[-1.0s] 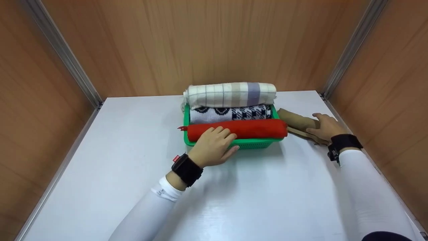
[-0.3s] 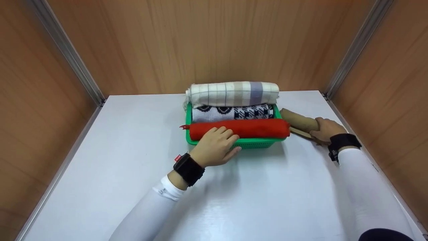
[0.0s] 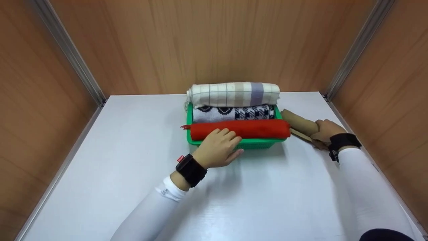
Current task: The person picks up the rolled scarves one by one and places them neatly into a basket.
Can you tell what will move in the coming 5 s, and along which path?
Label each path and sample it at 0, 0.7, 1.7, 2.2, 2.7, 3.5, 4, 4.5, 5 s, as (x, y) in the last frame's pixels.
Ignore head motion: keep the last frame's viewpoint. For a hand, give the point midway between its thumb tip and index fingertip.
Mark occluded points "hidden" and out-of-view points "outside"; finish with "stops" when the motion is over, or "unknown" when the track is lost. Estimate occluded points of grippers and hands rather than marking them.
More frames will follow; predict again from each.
rolled khaki scarf: (306, 128) (305, 131) (306, 139) (305, 143) (305, 146) (305, 149) (305, 151) (304, 154) (304, 157)
left hand: (238, 146) (249, 152) (269, 159) (276, 164) (282, 166) (289, 167) (292, 161) stops
right hand: (312, 132) (310, 136) (313, 145) (312, 147) (312, 149) (311, 152) (312, 151) (310, 153) (308, 154)

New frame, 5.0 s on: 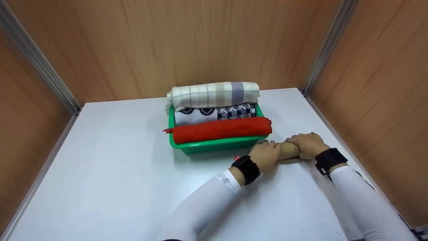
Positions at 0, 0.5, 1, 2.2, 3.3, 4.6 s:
rolled khaki scarf: (286, 151) (284, 154) (283, 153) (283, 146) (274, 134) (258, 123)
left hand: (275, 154) (272, 156) (270, 157) (271, 149) (261, 140) (246, 128)
right hand: (290, 149) (284, 153) (289, 152) (288, 141) (280, 131) (266, 122)

